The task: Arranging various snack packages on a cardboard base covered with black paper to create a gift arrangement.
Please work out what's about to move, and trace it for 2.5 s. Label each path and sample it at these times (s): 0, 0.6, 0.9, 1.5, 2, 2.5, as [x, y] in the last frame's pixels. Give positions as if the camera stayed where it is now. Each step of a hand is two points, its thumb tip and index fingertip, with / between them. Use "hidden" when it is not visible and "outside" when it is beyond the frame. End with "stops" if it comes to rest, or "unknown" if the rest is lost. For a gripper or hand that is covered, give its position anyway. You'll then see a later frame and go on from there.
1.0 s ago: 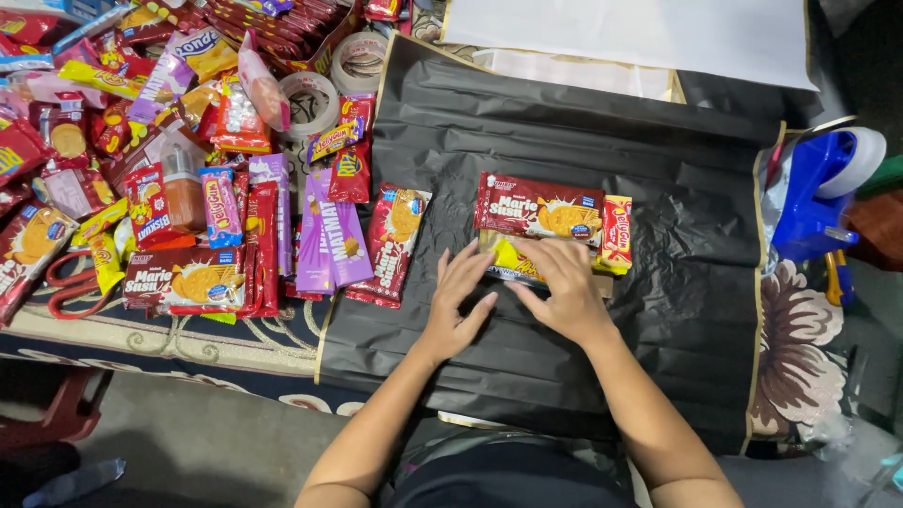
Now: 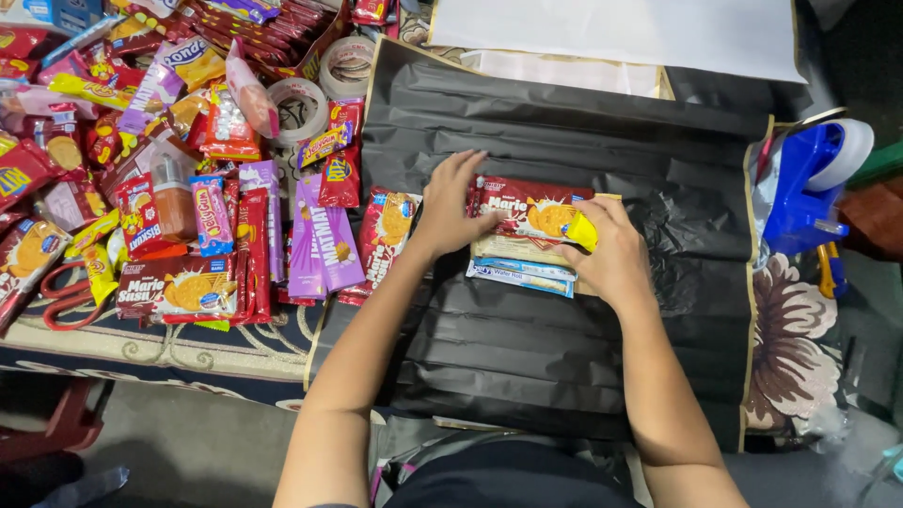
red Marie Susu biscuit pack: [533, 210] [539, 208] [527, 196] [493, 188] [488, 206] [497, 203]
small yellow snack packet: [581, 231] [557, 289] [548, 293] [517, 317] [507, 312] [508, 296]
left hand: [502, 219]/[486, 152] [517, 238]/[532, 170] [509, 231]/[518, 160] [492, 233]/[461, 173] [465, 217]/[449, 188] [478, 224]/[468, 198]
right hand: [561, 249]/[575, 206] [539, 300]/[543, 257] [538, 305]/[539, 264] [513, 322]/[506, 288] [504, 323]/[502, 298] [505, 306]/[507, 275]

